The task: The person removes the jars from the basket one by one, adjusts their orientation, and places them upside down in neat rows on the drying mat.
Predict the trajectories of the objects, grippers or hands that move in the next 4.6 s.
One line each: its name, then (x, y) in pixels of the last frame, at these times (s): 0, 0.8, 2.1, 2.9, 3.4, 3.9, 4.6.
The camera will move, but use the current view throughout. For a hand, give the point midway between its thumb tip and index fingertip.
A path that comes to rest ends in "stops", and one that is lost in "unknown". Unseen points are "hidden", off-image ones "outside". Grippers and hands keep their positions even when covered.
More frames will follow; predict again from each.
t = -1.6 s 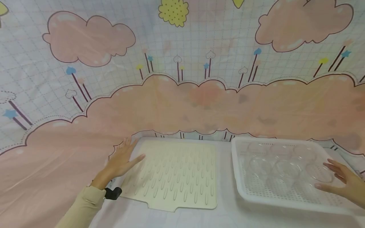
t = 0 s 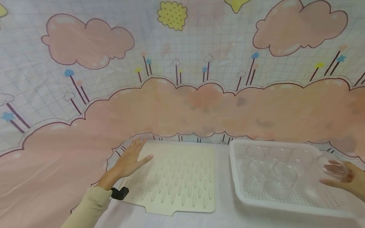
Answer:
clear plastic jar: hidden (323, 164) (272, 159) (246, 156) (234, 155) (228, 156) (225, 154)
left hand: (145, 147) (159, 142) (194, 148) (221, 150) (227, 149) (225, 151) (213, 149)

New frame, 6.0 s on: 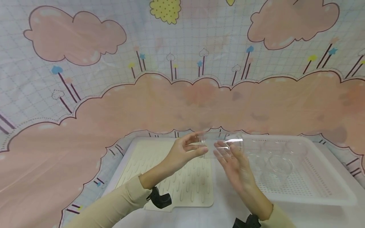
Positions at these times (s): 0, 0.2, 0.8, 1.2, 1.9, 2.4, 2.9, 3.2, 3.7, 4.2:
clear plastic jar: (221, 145) (219, 145) (216, 140) (207, 133) (190, 130) (177, 131) (165, 134) (157, 137) (155, 140) (155, 141)
left hand: (202, 141) (200, 141) (179, 132) (156, 132) (134, 148) (133, 161) (134, 168) (135, 172) (135, 175) unknown
right hand: (224, 142) (222, 142) (220, 135) (212, 128) (195, 124) (174, 125) (160, 127) (154, 129) (151, 133) (150, 136)

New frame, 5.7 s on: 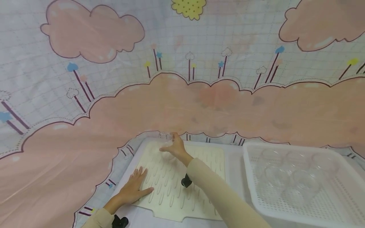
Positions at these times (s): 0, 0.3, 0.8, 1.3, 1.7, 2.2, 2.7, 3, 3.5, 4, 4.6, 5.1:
right hand: (161, 140) (163, 140) (168, 133) (180, 128) (195, 128) (225, 129) (260, 141) (282, 150) (307, 165) (308, 174) (304, 178) (298, 181)

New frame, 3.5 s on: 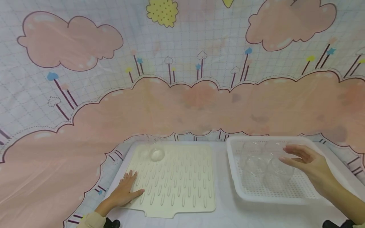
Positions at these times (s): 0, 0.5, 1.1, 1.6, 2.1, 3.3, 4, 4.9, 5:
clear plastic jar: (277, 174) (277, 174) (277, 174) (278, 173) (279, 173) (292, 158) (287, 145) (264, 137) (259, 137)
right hand: (279, 153) (282, 162) (280, 166) (276, 169) (274, 171) (285, 153) (281, 140) (259, 133) (255, 133)

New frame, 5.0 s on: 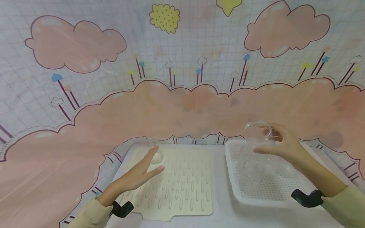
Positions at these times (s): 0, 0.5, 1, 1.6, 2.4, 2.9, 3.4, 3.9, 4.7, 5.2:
clear plastic jar: (257, 140) (241, 142) (232, 152) (223, 158) (225, 160) (225, 158) (225, 157) (223, 158) (227, 150) (217, 142)
left hand: (156, 155) (179, 146) (201, 148) (213, 152) (212, 158) (210, 154) (208, 153) (206, 155) (191, 148) (167, 146)
right hand: (253, 136) (240, 138) (227, 150) (219, 160) (226, 155) (238, 148) (231, 155) (227, 154) (228, 146) (220, 135)

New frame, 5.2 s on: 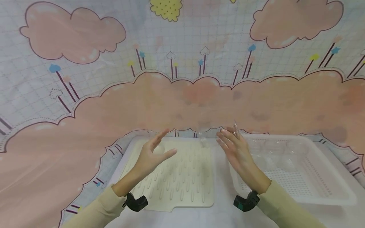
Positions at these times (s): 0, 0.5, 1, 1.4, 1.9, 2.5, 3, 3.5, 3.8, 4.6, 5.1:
clear plastic jar: (218, 136) (202, 131) (190, 133) (183, 135) (179, 141) (177, 142) (174, 143) stops
left hand: (168, 139) (144, 147) (139, 159) (138, 165) (139, 169) (141, 174) stops
right hand: (222, 130) (204, 124) (190, 126) (181, 130) (177, 133) (173, 136) (170, 138) (168, 139) (169, 137) (176, 119) (194, 115)

